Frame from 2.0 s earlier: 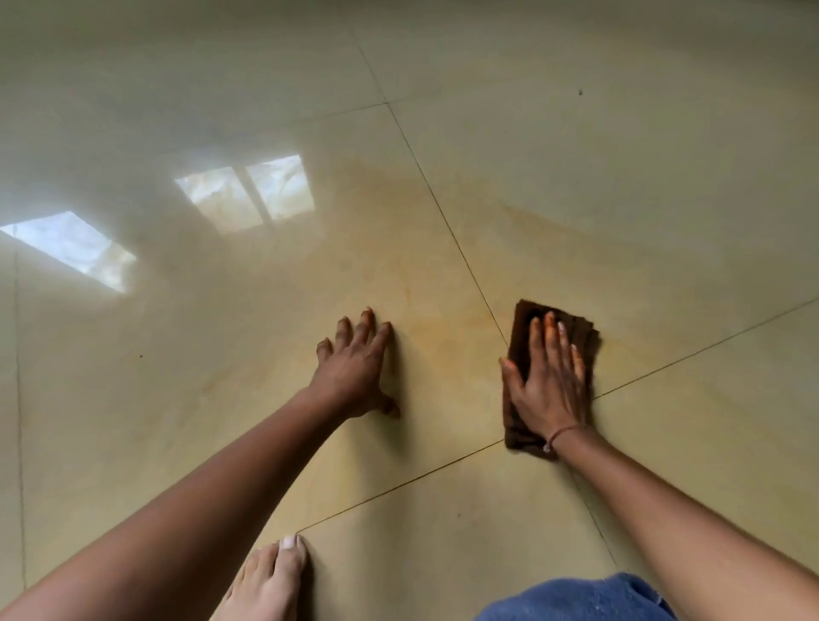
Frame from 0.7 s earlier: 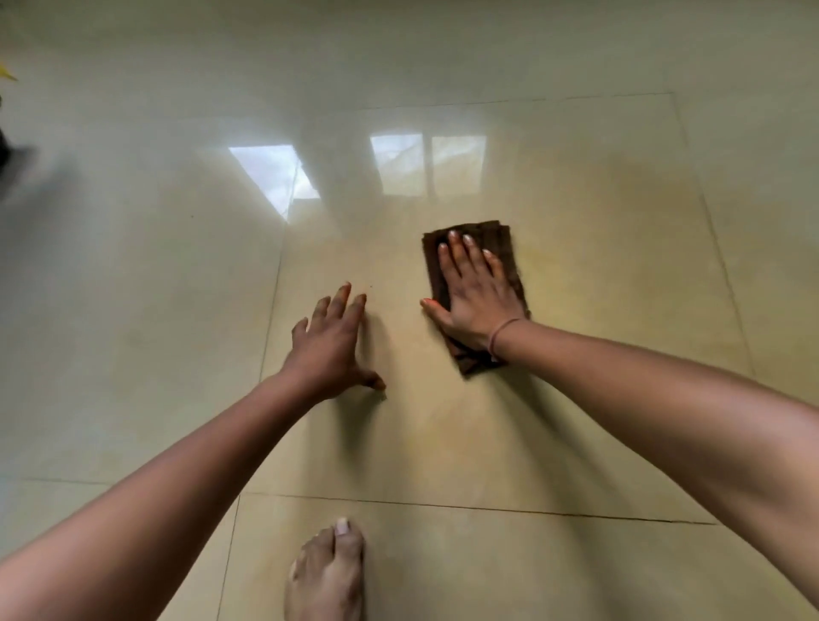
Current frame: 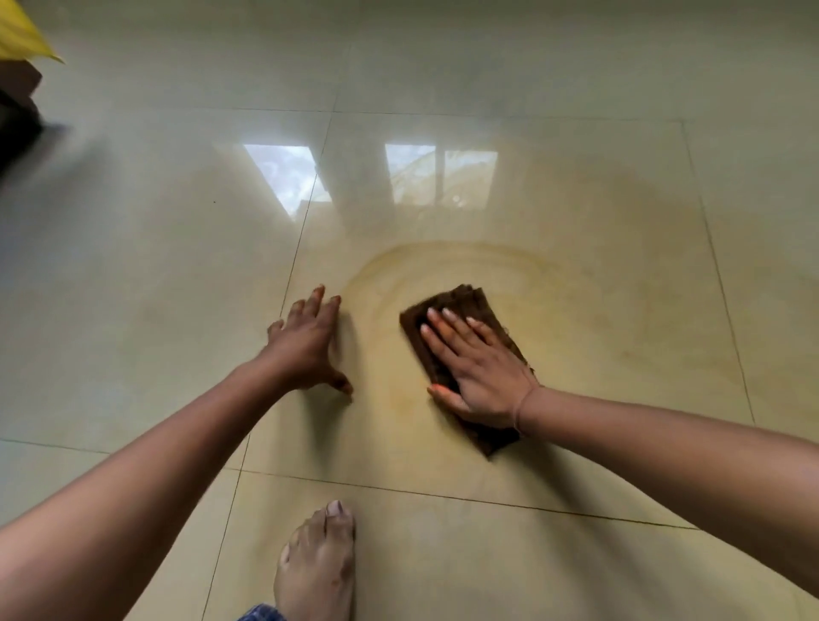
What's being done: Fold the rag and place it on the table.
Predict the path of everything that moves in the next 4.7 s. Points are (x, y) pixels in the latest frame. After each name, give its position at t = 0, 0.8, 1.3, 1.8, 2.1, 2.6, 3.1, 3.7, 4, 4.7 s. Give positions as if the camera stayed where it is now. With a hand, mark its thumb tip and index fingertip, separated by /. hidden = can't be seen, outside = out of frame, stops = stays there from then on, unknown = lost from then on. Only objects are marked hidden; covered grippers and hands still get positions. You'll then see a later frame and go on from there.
brown checked rag: (467, 368) outside outside outside (637, 410) (681, 395) (583, 318) (495, 441) (489, 391) (505, 325)
left hand: (352, 393)/(334, 292) (758, 578)/outside outside (637, 427)/(658, 321) (547, 375)/(534, 273) (563, 389)/(554, 292) (431, 369)/(408, 275) (384, 397)/(359, 292) (381, 392)/(359, 292) (370, 377)/(358, 295)
right hand: (432, 384)/(428, 326) outside outside (802, 392)/outside (590, 399)/(621, 346) (633, 378)/(664, 328) (539, 309)/(559, 264) (463, 474)/(447, 404) (452, 407)/(448, 345) (465, 325)/(472, 275)

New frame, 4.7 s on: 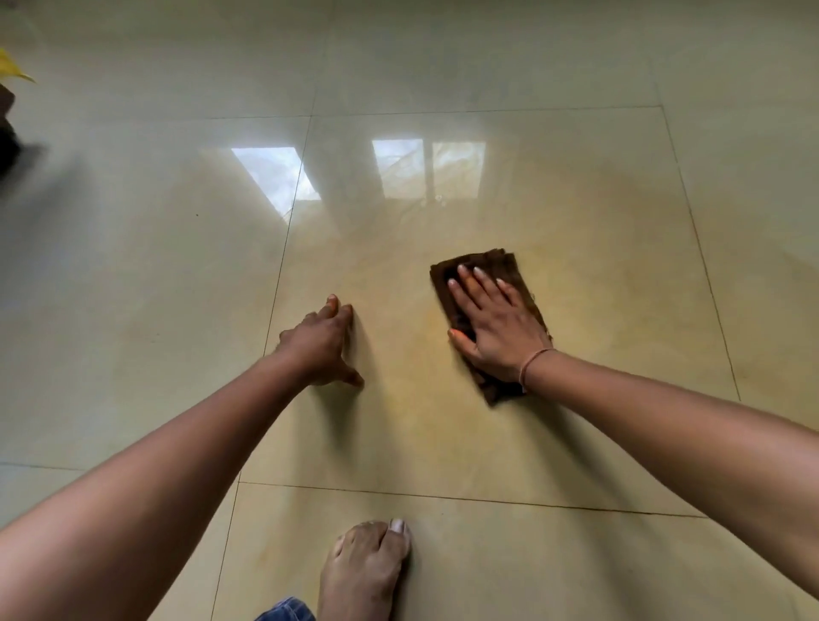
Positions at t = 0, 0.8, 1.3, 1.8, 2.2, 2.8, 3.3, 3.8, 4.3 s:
brown checked rag: (491, 324) (603, 376) (706, 406) (756, 455) (804, 583) hidden hidden hidden hidden
left hand: (361, 383)/(345, 301) (507, 372)/(492, 311) (523, 385)/(501, 314) (634, 412)/(615, 347) (771, 467)/(741, 395) unknown
right hand: (451, 326)/(456, 275) (556, 362)/(581, 311) (656, 378)/(690, 337) (711, 417)/(750, 385) (792, 557)/(764, 514) unknown

